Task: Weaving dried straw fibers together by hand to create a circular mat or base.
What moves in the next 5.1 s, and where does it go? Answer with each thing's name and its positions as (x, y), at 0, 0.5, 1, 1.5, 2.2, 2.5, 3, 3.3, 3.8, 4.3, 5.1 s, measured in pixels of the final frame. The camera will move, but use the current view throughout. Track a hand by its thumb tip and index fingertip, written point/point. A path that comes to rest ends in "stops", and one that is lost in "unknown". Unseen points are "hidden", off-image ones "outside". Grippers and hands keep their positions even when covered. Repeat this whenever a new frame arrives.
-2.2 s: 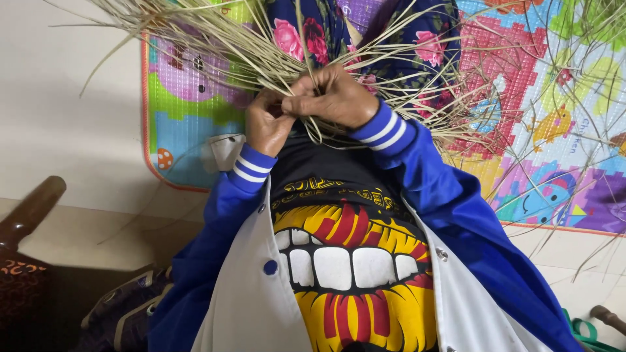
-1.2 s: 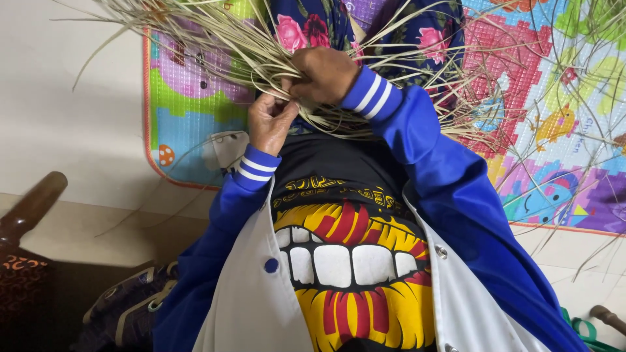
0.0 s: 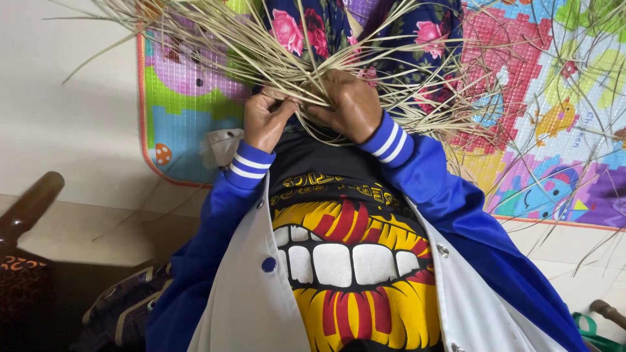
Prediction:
left hand: (297, 99)/(298, 100) (295, 99)/(295, 100) (296, 97)/(296, 97) (298, 105)/(296, 102) (296, 107)/(293, 102) (291, 103)/(289, 95) (300, 99)/(299, 97) (299, 103)/(298, 95) (295, 104)/(294, 105) (299, 107)/(300, 104) (311, 94)/(309, 86)
right hand: (310, 111)/(319, 97) (317, 110)/(317, 100) (308, 105)/(318, 97) (295, 99)/(305, 94) (290, 88)/(296, 80) (287, 97)/(284, 85) (302, 122)/(313, 118) (308, 94)/(310, 88) (308, 109)/(319, 102) (297, 90)/(304, 92) (322, 92)/(323, 89)

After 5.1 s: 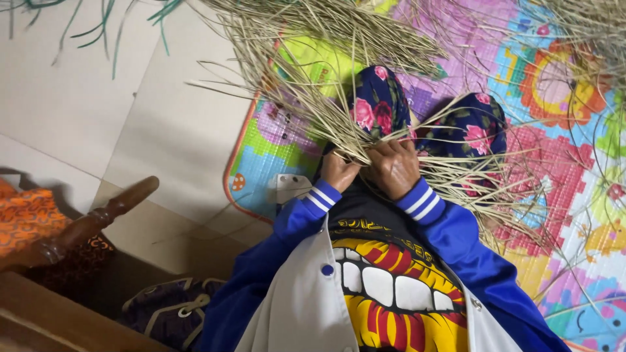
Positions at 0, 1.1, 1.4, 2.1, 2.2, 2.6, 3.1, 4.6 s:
woven straw piece with long loose fibers: (370, 152) (377, 157) (364, 163) (376, 157) (370, 159) (390, 152) (370, 141) (362, 140)
left hand: (361, 160)/(359, 156) (366, 154)/(361, 155) (359, 160)/(352, 160) (369, 153)/(363, 158) (362, 143)/(356, 148) (278, 109)/(281, 117) (351, 161)/(354, 153) (354, 145)/(356, 144)
right hand: (370, 160)/(371, 157) (581, 107)/(586, 102) (405, 159)/(438, 150) (373, 172)/(378, 171) (372, 179)/(377, 177) (384, 173)/(392, 172) (363, 154)/(372, 159) (362, 149)/(360, 142)

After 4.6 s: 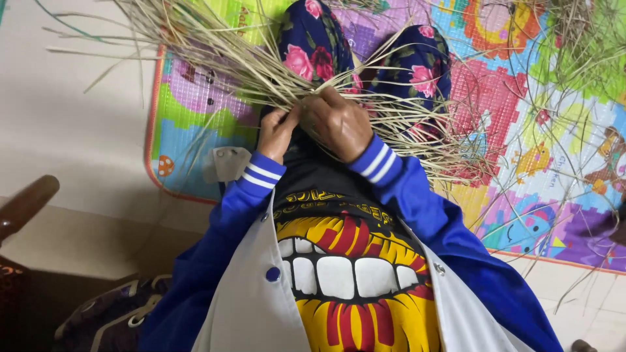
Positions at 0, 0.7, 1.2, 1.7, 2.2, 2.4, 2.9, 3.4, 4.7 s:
woven straw piece with long loose fibers: (310, 100) (317, 98) (333, 121) (314, 114) (328, 107) (316, 111) (308, 113) (313, 112) (317, 113)
left hand: (302, 107)/(304, 104) (312, 111)/(303, 105) (327, 109)/(326, 108) (283, 100)/(295, 107) (292, 108)/(284, 96) (286, 109)/(274, 106) (299, 126)/(289, 125) (296, 136)/(299, 141) (304, 132)/(304, 135)
right hand: (310, 112)/(307, 103) (312, 105)/(318, 99) (237, 234)/(236, 221) (338, 233)/(318, 236) outside outside (313, 140)/(309, 119) (307, 124)/(304, 105) (318, 121)/(317, 113)

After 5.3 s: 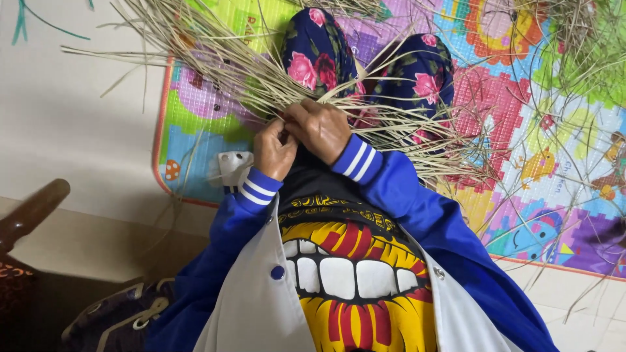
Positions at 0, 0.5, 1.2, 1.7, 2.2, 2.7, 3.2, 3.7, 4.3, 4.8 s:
left hand: (293, 131)/(297, 130) (293, 130)/(297, 128) (300, 126)/(302, 125) (301, 127)/(304, 126) (300, 122)/(302, 120) (302, 125)/(302, 124) (304, 124)/(303, 124) stops
right hand: (288, 126)/(290, 117) (296, 133)/(300, 132) (305, 133)/(308, 129) (296, 131)/(297, 127) (300, 122)/(300, 112) (304, 138)/(307, 133) (313, 136)/(321, 132) (306, 130)/(309, 123) (308, 111)/(308, 107) (307, 132)/(309, 122)

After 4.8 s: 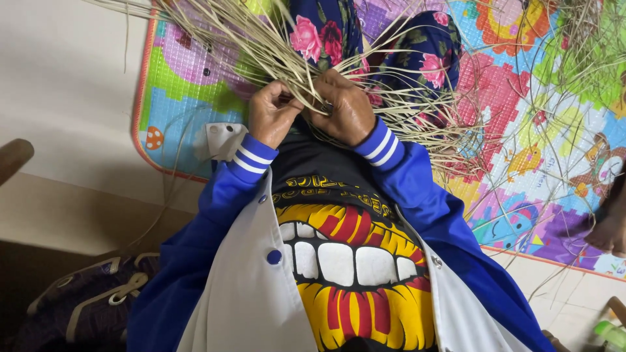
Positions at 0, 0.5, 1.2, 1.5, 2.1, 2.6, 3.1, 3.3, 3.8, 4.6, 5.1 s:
left hand: (303, 96)/(298, 95) (303, 96)/(301, 99) (305, 100)/(302, 101) (311, 98)/(302, 101) (303, 108)/(295, 102) (298, 100)/(294, 105) (301, 102)/(298, 107) (302, 103)/(300, 107) (303, 105)/(300, 88) (289, 96)/(284, 106) (289, 86)/(284, 98)
right hand: (306, 110)/(310, 100) (312, 111)/(317, 107) (308, 109)/(312, 104) (303, 103)/(305, 99) (290, 87)/(289, 78) (312, 117)/(316, 110) (313, 114)/(323, 110) (309, 115)/(314, 108) (309, 103)/(311, 92) (308, 82)/(313, 83) (319, 103)/(321, 100)

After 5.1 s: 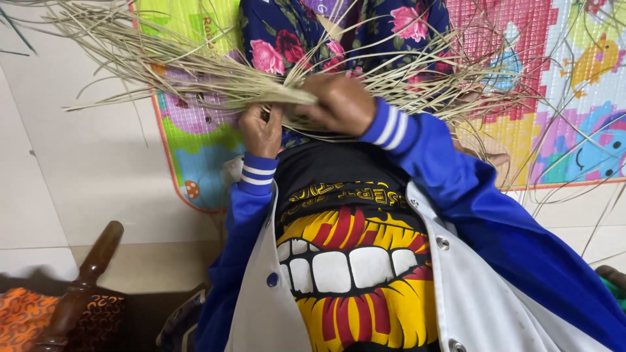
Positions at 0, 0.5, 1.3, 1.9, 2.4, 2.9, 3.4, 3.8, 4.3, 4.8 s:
woven straw piece with long loose fibers: (289, 95) (287, 97) (291, 101) (288, 97) (285, 94) (287, 95) (287, 93) (284, 99) (274, 93) (279, 96)
left hand: (276, 103)/(278, 114) (273, 97)/(273, 107) (204, 68)/(201, 77) (257, 128)/(254, 119) (267, 101)/(265, 110) (275, 111)/(271, 112) (275, 102)/(285, 106) (275, 108)/(276, 108) (280, 103)/(276, 100) (282, 97)/(281, 98)
right hand: (300, 109)/(304, 104) (411, 54)/outside (312, 127)/(314, 122) (306, 119)/(311, 118) (313, 117)/(315, 121) (375, 141)/(372, 101) (300, 134)/(288, 112) (283, 90)/(283, 90) (277, 94)/(280, 83) (276, 86)/(281, 81)

